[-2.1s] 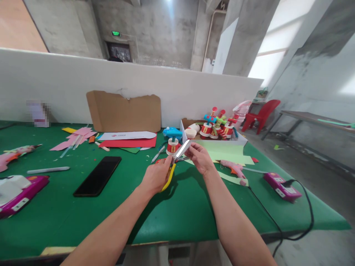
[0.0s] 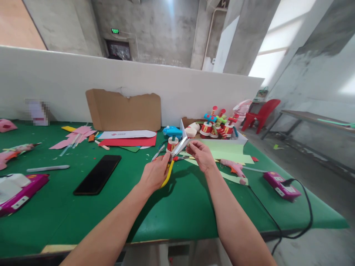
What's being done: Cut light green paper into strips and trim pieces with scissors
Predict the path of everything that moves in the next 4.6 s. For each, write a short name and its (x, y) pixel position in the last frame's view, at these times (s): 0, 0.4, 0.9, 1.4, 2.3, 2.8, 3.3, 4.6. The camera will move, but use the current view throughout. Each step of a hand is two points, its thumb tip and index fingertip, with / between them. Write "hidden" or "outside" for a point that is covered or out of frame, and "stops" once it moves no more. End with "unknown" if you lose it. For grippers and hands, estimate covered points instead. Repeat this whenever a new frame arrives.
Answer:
scissors with red and yellow handles: (169, 160) (167, 158) (164, 158) (164, 156) (165, 156) (165, 156) (163, 158) (132, 174)
light green paper strip: (229, 177) (229, 177) (229, 177) (229, 177) (224, 176) (224, 177) (228, 183) (199, 164)
small light green paper disc: (187, 146) (187, 146) (185, 149) (180, 173) stops
left hand: (168, 164)/(170, 157) (165, 162)/(167, 154) (163, 162)/(164, 154) (162, 162)/(163, 153) (163, 162)/(163, 152) (162, 163)/(164, 153) (163, 163)/(164, 154) (133, 176)/(129, 170)
right hand: (189, 143)/(189, 144) (187, 144)/(189, 143) (185, 151)/(184, 149) (185, 164)/(184, 165) (194, 164)/(194, 162) (196, 163)/(193, 160) (198, 164)/(195, 161) (212, 146)/(214, 141)

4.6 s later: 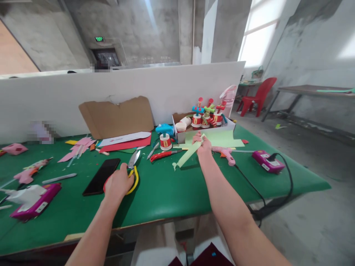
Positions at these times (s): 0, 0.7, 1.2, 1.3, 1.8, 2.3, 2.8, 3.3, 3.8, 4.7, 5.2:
light green paper strip: (189, 154) (190, 155) (190, 155) (190, 155) (179, 158) (191, 164) (192, 168) (184, 166) stops
small light green paper disc: (174, 164) (174, 164) (174, 163) (176, 158) hidden hidden hidden (166, 180) (169, 180) stops
left hand: (131, 173)/(127, 168) (166, 166)/(168, 167) (171, 161)/(171, 165) (172, 160)/(174, 162) (169, 168)/(169, 173) (159, 184)/(162, 188) (162, 183)/(164, 186) (157, 185)/(164, 181) (160, 192)/(167, 183) stops
right hand: (201, 135)/(201, 131) (203, 135)/(202, 131) (203, 135)/(201, 131) (202, 134)/(201, 131) (189, 137)/(186, 137) (181, 178)/(175, 176) (171, 190)/(167, 180) (178, 189)/(169, 182) (180, 191)/(168, 182) (192, 160)/(186, 157) (206, 131)/(206, 134)

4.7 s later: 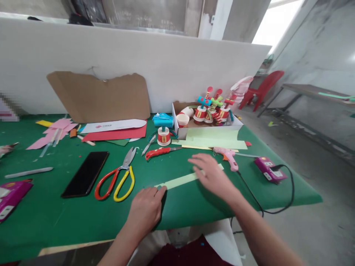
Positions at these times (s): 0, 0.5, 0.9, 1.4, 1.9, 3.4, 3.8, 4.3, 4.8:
silver-white pen: (149, 144) (149, 144) (149, 144) (143, 147) (144, 142) (177, 166) stops
right hand: (196, 167)/(189, 161) (213, 131)/(211, 134) (173, 146)/(172, 149) (145, 149)/(146, 151) (138, 140)/(132, 127) (163, 174)/(169, 178) stops

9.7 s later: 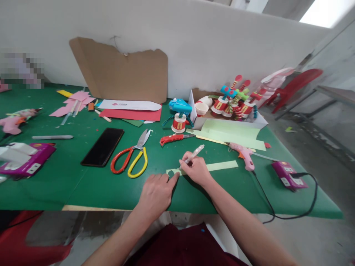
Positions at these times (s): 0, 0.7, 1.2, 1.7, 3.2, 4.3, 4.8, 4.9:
silver-white pen: (192, 156) (192, 156) (193, 156) (193, 156) (196, 164) (155, 165) (165, 193) (169, 197)
left hand: (169, 182)/(177, 174) (169, 182)/(177, 174) (169, 183)/(177, 174) (169, 183)/(177, 174) (168, 183)/(177, 173) (159, 167)/(165, 162) (171, 188)/(177, 184) (174, 192)/(180, 187)
right hand: (180, 161)/(185, 165) (180, 161)/(185, 165) (181, 161)/(186, 166) (181, 162)/(186, 166) (183, 158)/(179, 161) (183, 169)/(175, 161) (185, 168)/(179, 168) (185, 168)/(179, 167)

